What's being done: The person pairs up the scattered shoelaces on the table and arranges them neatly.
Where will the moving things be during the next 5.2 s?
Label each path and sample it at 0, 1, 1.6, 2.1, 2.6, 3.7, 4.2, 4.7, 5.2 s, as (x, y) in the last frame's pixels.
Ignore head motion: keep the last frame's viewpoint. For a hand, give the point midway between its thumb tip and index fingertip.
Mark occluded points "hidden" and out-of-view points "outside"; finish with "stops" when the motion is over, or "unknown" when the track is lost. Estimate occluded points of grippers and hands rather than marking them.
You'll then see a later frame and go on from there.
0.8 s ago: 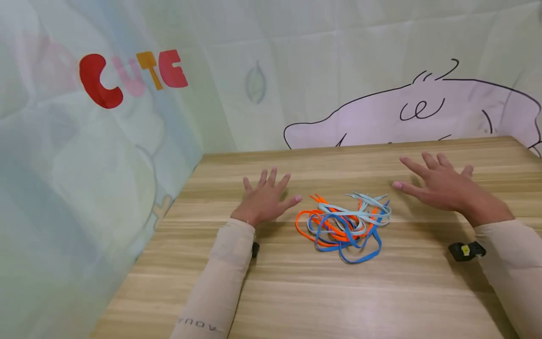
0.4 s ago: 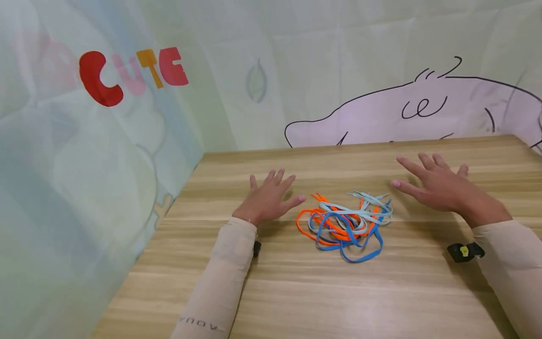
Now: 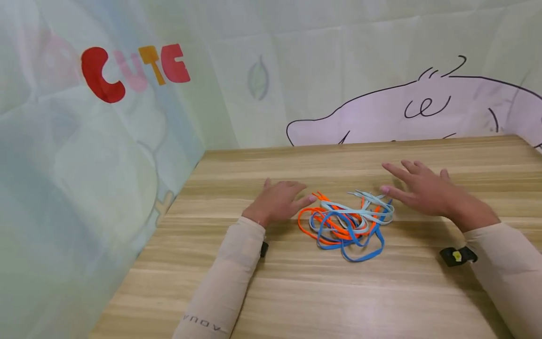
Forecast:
light blue shoelace: (368, 212) (368, 212) (367, 211) (370, 212) (367, 212) (359, 207) (355, 205) (350, 192) (363, 191)
light blue shoelace: (347, 223) (347, 223) (347, 225) (348, 225) (345, 227) (339, 221) (341, 217) (329, 211) (322, 207)
left hand: (300, 192) (312, 208) (315, 210) (313, 210) (313, 209) (324, 199) (303, 181) (287, 170) (262, 158)
right hand: (370, 177) (359, 192) (360, 202) (366, 207) (364, 200) (351, 190) (366, 175) (380, 163) (397, 153)

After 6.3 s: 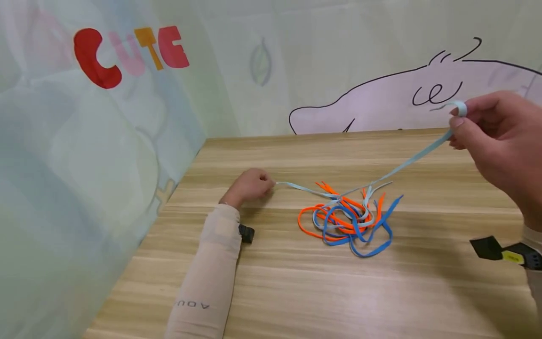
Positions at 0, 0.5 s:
light blue shoelace: (383, 179) (394, 182)
left hand: (263, 186) (302, 186)

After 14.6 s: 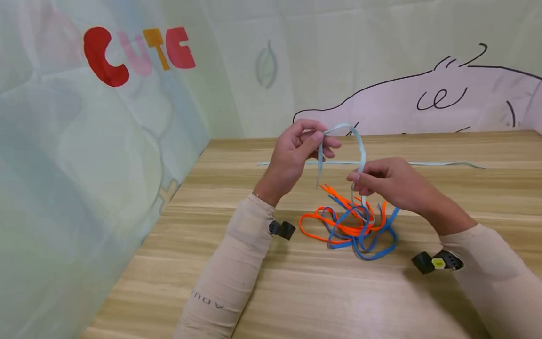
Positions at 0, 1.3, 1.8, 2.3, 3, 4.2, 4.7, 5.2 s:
light blue shoelace: (362, 160) (351, 156) (339, 153) (327, 151) (331, 158) (354, 192) (356, 187) (356, 175)
left hand: (315, 134) (338, 168) (325, 149) (307, 144) (311, 157) (296, 162) (284, 166) (274, 161)
right hand: (341, 183) (339, 171) (338, 189) (348, 176) (361, 157) (388, 157) (402, 160) (412, 156)

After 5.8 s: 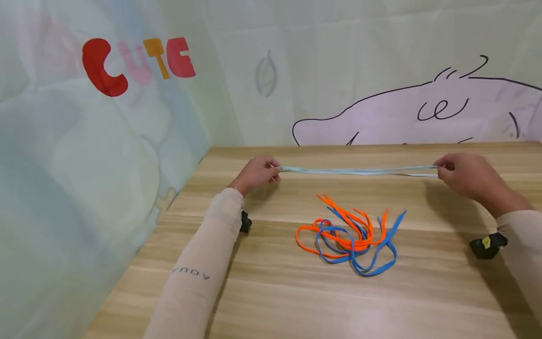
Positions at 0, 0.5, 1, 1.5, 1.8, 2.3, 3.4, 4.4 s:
left hand: (272, 170) (269, 170) (266, 173) (266, 171) (264, 170) (262, 170) (263, 169) (299, 188)
right hand: (424, 168) (425, 166) (435, 172) (438, 166) (444, 168) (445, 169) (440, 170) (432, 173)

